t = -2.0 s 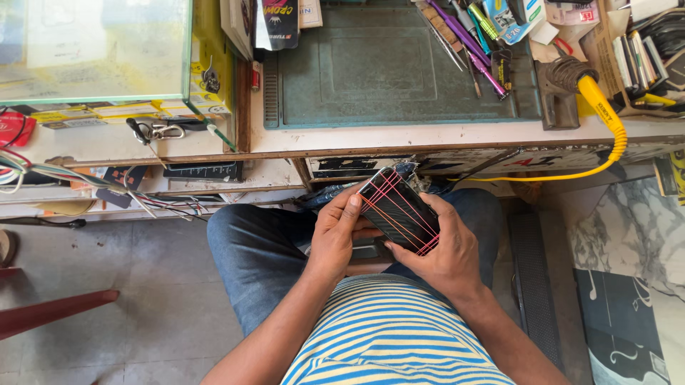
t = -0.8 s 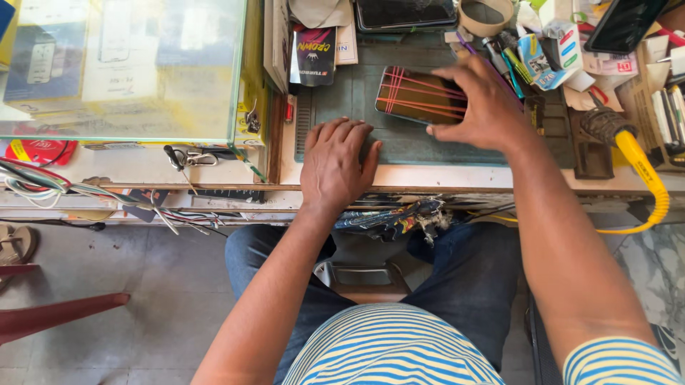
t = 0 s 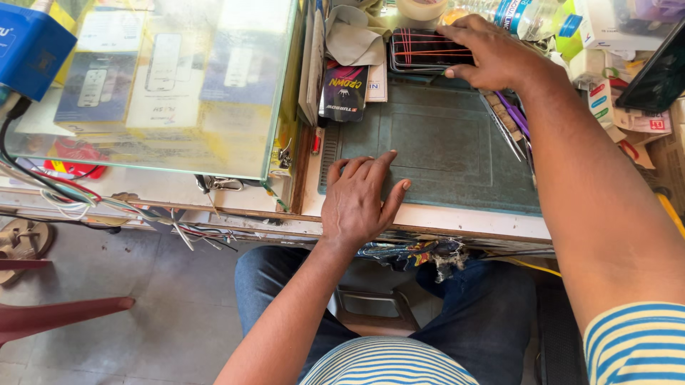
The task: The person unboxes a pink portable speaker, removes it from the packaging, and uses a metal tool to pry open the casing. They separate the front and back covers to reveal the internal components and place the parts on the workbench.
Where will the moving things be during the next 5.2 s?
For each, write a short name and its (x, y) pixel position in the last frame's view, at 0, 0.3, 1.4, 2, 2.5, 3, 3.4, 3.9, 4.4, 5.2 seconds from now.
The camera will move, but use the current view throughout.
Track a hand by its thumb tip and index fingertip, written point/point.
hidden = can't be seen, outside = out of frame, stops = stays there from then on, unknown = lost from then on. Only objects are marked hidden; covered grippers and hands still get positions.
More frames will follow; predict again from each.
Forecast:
phone wrapped in red rubber bands: (433, 49) (435, 47) (444, 53) (444, 53) (444, 53) (444, 53) (444, 53) (444, 53) (432, 49) (451, 147)
dark smartphone with blue lock screen: (658, 73) (658, 73) (658, 73) (658, 73) (675, 43) (684, 49) outside outside stops
metal tweezers: (503, 128) (503, 128) (510, 141) (481, 138) stops
left hand: (404, 182)/(389, 151) (403, 178)/(391, 150) (398, 181)/(393, 171) (398, 184)/(391, 183) (394, 185)/(386, 185) (398, 185)/(390, 185) (399, 185)/(391, 186) (400, 183)/(392, 184) (398, 183)/(390, 184) (410, 189)/(393, 158)
right hand: (448, 76)/(442, 24) (448, 75)/(443, 25) (525, 176)/(536, 161) (499, 157)/(509, 159) (626, 50)/outside (642, 54)/outside (637, 57)/outside (456, 85)/(479, 42) (436, 78)/(454, 18) (432, 179)/(470, 125)

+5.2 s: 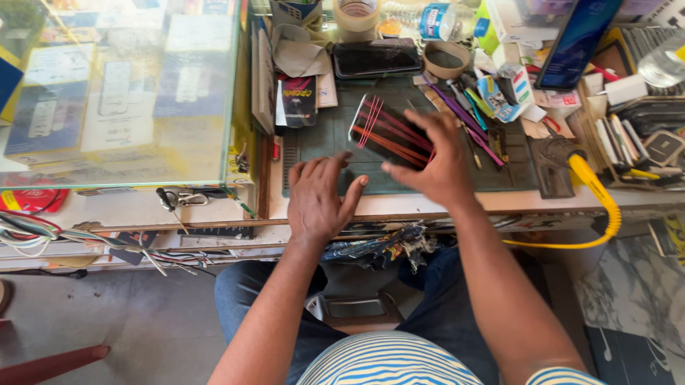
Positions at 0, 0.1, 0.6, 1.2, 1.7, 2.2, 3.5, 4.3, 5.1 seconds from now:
phone wrapped in red rubber bands: (393, 134) (394, 146) (460, 142) (417, 153) (401, 164) (387, 67) (415, 75) stops
left hand: (364, 177)/(346, 151) (367, 178)/(343, 142) (363, 181)/(350, 154) (364, 178)/(362, 149) (358, 161)/(363, 162) (374, 172)/(363, 182) (507, 263)/(510, 257) (587, 343)/(591, 336) (535, 357)/(535, 356)
right hand: (385, 167)/(408, 113) (386, 180)/(407, 128) (481, 153)/(439, 132) (394, 183)/(431, 132) (387, 187)/(420, 141) (390, 100)/(398, 40) (554, 307)/(557, 300) (489, 340)/(487, 336) (476, 319)/(484, 324)

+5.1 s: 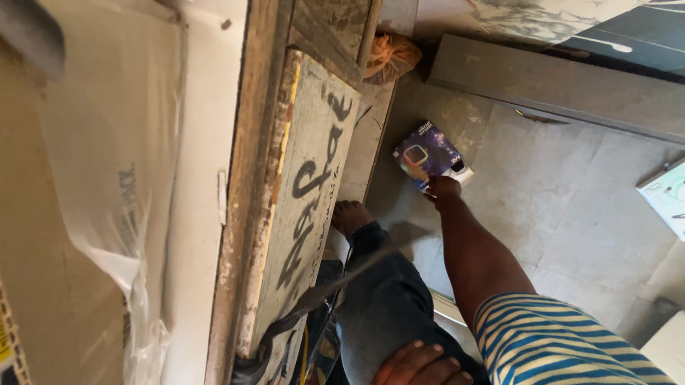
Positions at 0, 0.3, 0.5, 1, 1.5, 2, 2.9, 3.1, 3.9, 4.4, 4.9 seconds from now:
purple cardboard speaker box: (430, 156) (439, 172) (425, 230) outside outside outside outside outside outside outside outside
left hand: outside/(465, 375) outside outside outside outside outside outside outside outside outside outside
right hand: (421, 187)/(430, 177) (447, 183)/(449, 185) (437, 232)/(444, 234) outside outside outside outside outside outside outside outside

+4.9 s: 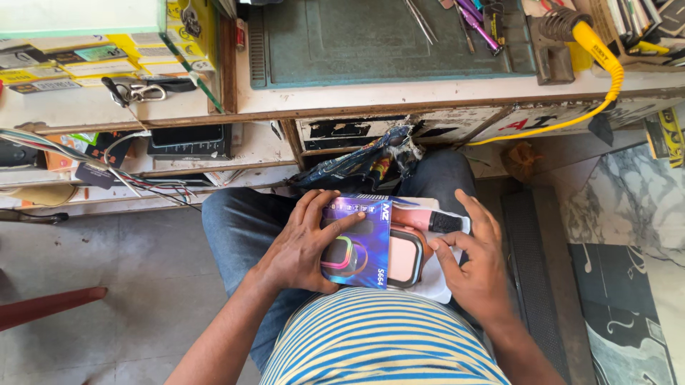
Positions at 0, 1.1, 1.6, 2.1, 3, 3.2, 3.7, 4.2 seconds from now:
purple cardboard speaker box: (355, 242) (350, 241) (348, 242) (350, 244) (343, 223) (359, 212) (421, 231) (421, 244)
pink portable speaker: (402, 258) (408, 252) (443, 228) (502, 118) (385, 31) stops
white plastic packaging tray: (430, 257) (431, 242) (417, 265) (409, 248) (377, 214) (382, 206) (412, 243) hidden
left hand: (339, 286)/(362, 215) (332, 284)/(353, 205) (332, 286)/(354, 207) (333, 287)/(354, 210) (348, 275)/(331, 189) (366, 273)/(330, 180) (384, 231)/(387, 189) (387, 229)/(395, 195)
right hand: (432, 244)/(436, 242) (424, 289)/(414, 214) (468, 263)/(458, 190) (547, 143)/(513, 84) (406, 222)/(402, 183) (433, 232)/(470, 144) (448, 226)/(447, 199) (434, 259)/(428, 210)

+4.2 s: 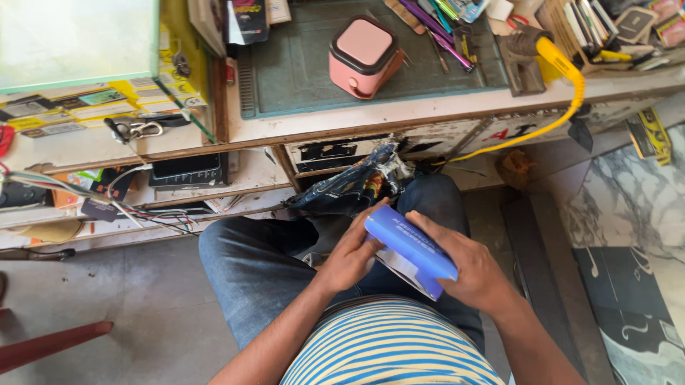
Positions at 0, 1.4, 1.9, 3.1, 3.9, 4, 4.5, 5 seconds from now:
purple cardboard speaker box: (410, 250) (536, 253) (579, 293) (598, 301) stops
pink portable speaker: (364, 58) (364, 58) (364, 58) (357, 65) (373, 176) (366, 169) (354, 135) (373, 152)
left hand: (381, 240)/(386, 208) (362, 247)/(366, 219) (245, 243)/(241, 221) (381, 78)/(334, 28) (313, 149)/(361, 165) (304, 136)/(351, 157) (298, 97)/(333, 101) (326, 115)/(364, 150)
right hand: (427, 266)/(416, 218) (537, 270)/(568, 272) (571, 291)/(600, 302) (526, 209)/(531, 194) (350, 197)/(372, 129) (346, 187)/(367, 115) (333, 143)/(365, 81) (416, 134)/(385, 124)

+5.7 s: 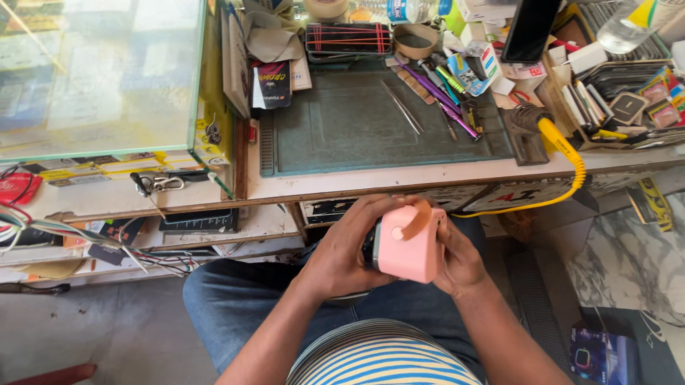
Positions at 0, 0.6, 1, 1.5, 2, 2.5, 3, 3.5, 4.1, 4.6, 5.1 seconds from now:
pink portable speaker: (407, 242) (402, 242) (400, 236) (398, 231) (395, 236) (384, 299) (395, 317) (397, 300) (386, 300) (366, 315) (372, 310)
left hand: (395, 276)/(402, 198) (379, 281)/(373, 201) (391, 271)/(373, 185) (393, 249)/(359, 184) (401, 259)/(366, 199) (384, 331)/(370, 239) (394, 344)/(385, 265) (381, 311)/(381, 250) (377, 335)/(357, 230) (357, 319)/(367, 259) (347, 316)/(362, 262)
right hand: (446, 227)/(417, 204) (420, 260)/(421, 221) (414, 271)/(411, 198) (425, 229)/(404, 207) (408, 242)/(400, 204) (395, 311)/(391, 251) (402, 336)/(395, 271) (407, 332)/(402, 247) (406, 309)/(386, 248) (445, 154)/(447, 156) (509, 104)/(507, 106)

